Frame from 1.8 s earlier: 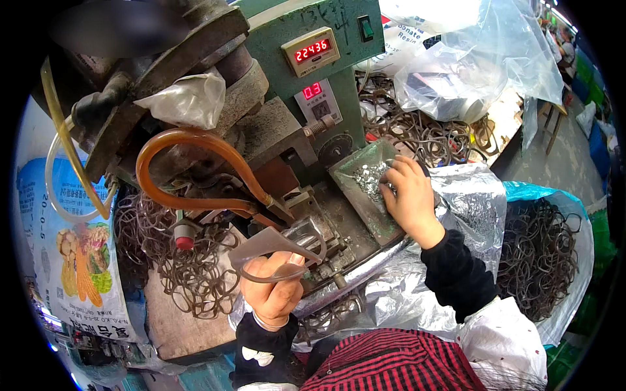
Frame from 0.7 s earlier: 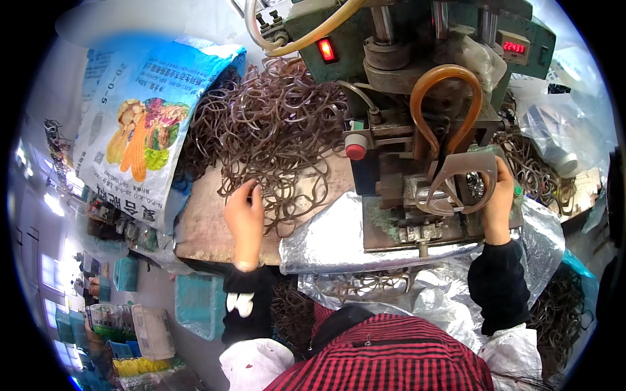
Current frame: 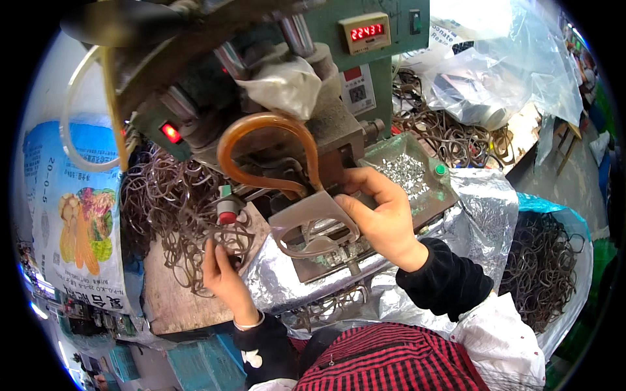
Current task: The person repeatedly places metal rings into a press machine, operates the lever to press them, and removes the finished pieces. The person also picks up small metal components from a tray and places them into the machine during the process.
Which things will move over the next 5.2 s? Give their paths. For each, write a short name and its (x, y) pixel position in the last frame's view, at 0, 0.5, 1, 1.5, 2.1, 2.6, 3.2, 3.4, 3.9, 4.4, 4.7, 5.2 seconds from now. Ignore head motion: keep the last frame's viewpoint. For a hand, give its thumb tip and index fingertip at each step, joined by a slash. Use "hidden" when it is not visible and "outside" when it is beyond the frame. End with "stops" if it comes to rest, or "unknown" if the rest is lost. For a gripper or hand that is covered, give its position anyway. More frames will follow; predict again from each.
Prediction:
translucent brown eyeglass frame: (225, 244) (225, 231) (292, 223) (310, 218) (365, 194) (365, 194) (365, 194) hidden hidden hidden hidden hidden
translucent brown eyeglass frame: hidden hidden hidden hidden hidden (210, 255) (185, 243) (180, 231) (297, 227) (318, 225) stops
left hand: (218, 246)/(211, 235) (262, 251)/(259, 233) (309, 239)/(325, 230) (314, 244)/(324, 244) (194, 267)/(194, 260) (212, 248)/(207, 233) (206, 248)/(185, 229) (221, 245)/(205, 223) (311, 242)/(325, 234) (174, 275)/(166, 267) (205, 265)/(206, 262) (210, 237)/(205, 224)
right hand: (340, 200)/(340, 178) (353, 210)/(345, 177) (408, 161)/(416, 158) (391, 177)/(389, 170) (398, 168)/(396, 160) (408, 208)/(403, 199) (332, 203)/(333, 172) (334, 221)/(333, 176) (406, 179)/(407, 172) (410, 173)/(411, 167) (411, 176)/(411, 169) (370, 195)/(367, 186)

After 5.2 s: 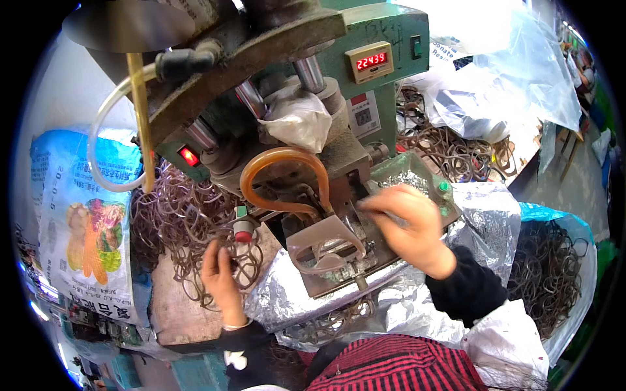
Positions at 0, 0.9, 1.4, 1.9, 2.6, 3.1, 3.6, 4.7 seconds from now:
translucent brown eyeglass frame: (233, 262) (309, 235) (312, 244) (325, 244) (325, 244) hidden hidden hidden
translucent brown eyeglass frame: hidden hidden hidden (222, 295) (255, 263) (220, 271) (309, 245) (379, 226)
left hand: (220, 254)/(215, 242) (315, 259)/(326, 249) (312, 269)/(324, 256) (219, 312)/(215, 305) (248, 269)/(248, 258) (260, 283)/(261, 273) (320, 259)/(333, 255) (188, 269)/(189, 268)
right hand: (376, 215)/(372, 206) (389, 208)/(386, 189) (388, 185)/(388, 182) (411, 175)/(408, 171) (353, 212)/(351, 191) (346, 238)/(344, 198) (404, 199)/(404, 189) (450, 213)/(450, 206)

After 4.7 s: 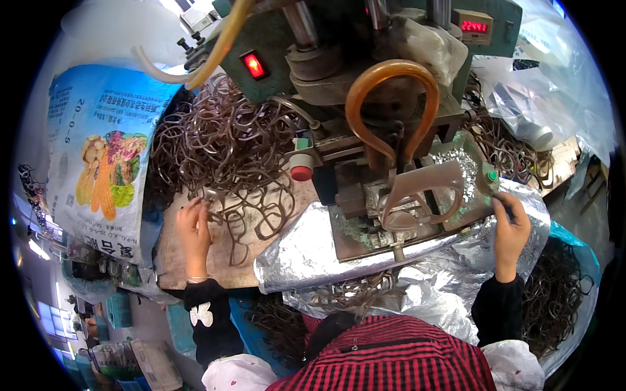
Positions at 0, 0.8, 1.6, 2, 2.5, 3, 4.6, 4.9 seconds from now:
translucent brown eyeglass frame: (210, 203) (229, 208) (371, 194) (371, 194) (371, 194) (371, 194) hidden hidden
translucent brown eyeglass frame: hidden hidden hidden (215, 234) (229, 232) (264, 216) (371, 294) (369, 288)
left hand: (205, 210)/(207, 209) (267, 221)/(257, 199) (305, 240)/(313, 229) (228, 229)/(233, 231) (236, 233)/(236, 230) (254, 225)/(262, 214) (362, 289)/(364, 282) (389, 311)/(372, 310)
right hand: (495, 203)/(495, 195) (408, 202)/(413, 152) (436, 163)/(437, 155) (452, 159)/(454, 150) (468, 194)/(470, 182) (398, 177)/(409, 142) (481, 196)/(478, 178) (475, 192)/(470, 180)

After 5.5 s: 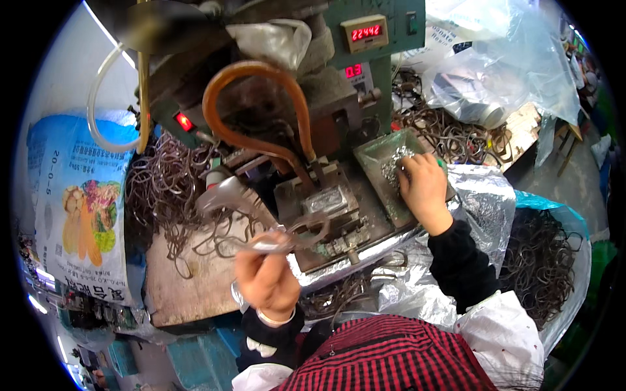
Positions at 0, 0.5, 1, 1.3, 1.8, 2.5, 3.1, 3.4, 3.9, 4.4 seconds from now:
translucent brown eyeglass frame: (259, 220) (304, 224) (319, 219) (345, 202) (387, 189) (387, 189) (387, 189) hidden hidden hidden
translucent brown eyeglass frame: hidden hidden hidden hidden hidden (189, 263) (179, 182) (305, 204) (306, 216) (376, 195)
left hand: (277, 252)/(283, 240) (314, 235)/(329, 228) (323, 237)/(332, 224) (331, 235)/(334, 229) (170, 257)/(167, 251) (185, 266)/(182, 266) (202, 212)/(185, 189) (313, 233)/(324, 223) (317, 230)/(329, 221) (162, 246)/(157, 240)
right hand: (403, 172)/(405, 167) (421, 159)/(422, 155) (411, 200)/(413, 197) (422, 149)/(424, 148) (424, 173)/(422, 166) (402, 200)/(396, 191) (329, 197)/(332, 162) (402, 177)/(404, 163) (388, 182)/(387, 171) (409, 163)/(409, 157)

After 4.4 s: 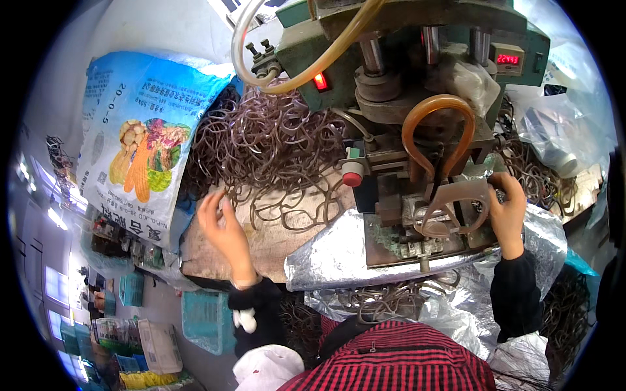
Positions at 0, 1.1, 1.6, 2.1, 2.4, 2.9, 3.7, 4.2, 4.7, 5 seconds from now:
translucent brown eyeglass frame: hidden (296, 195) (383, 192) (403, 210) (423, 212) (423, 212) (423, 212) (423, 212) hidden hidden
translucent brown eyeglass frame: hidden hidden hidden hidden hidden (314, 199) (309, 205) (304, 188) (420, 200) (415, 210)
left hand: (228, 201)/(223, 194) (302, 209)/(294, 195) (387, 230)/(404, 219) (408, 228)/(428, 223) (339, 254)/(344, 250) (326, 195)/(326, 188) (306, 219)/(303, 206) (314, 215)/(293, 185) (409, 228)/(427, 224) (409, 228)/(425, 224)
right hand: (493, 187)/(495, 181) (440, 195)/(443, 169) (474, 194)/(478, 174) (492, 181)/(492, 178) (483, 185)/(484, 180) (494, 190)/(495, 181) (441, 193)/(447, 171) (436, 195)/(445, 168) (483, 197)/(488, 183) (486, 183)/(490, 180)

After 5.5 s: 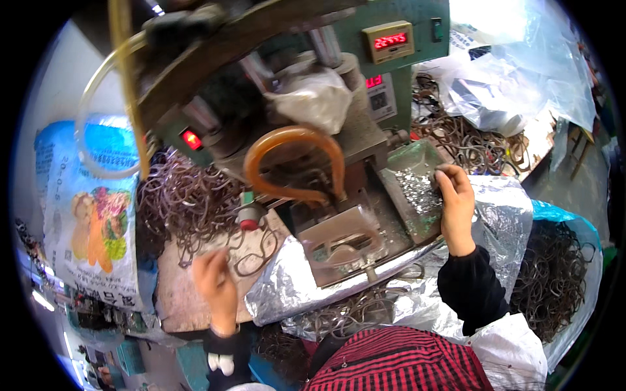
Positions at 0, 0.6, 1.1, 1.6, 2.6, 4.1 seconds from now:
translucent brown eyeglass frame: hidden (229, 250) (219, 237) (193, 265) (201, 252) (258, 225)
left hand: (226, 262)/(224, 249) (241, 255)/(238, 250) (228, 253)/(216, 236) (221, 273)/(190, 249) (225, 260)/(204, 239) (280, 261)/(276, 245)
right hand: (439, 173)/(438, 168) (448, 219)/(448, 210) (358, 210)/(359, 177) (389, 181)/(384, 159) (380, 198)/(380, 189) (377, 230)/(356, 184)

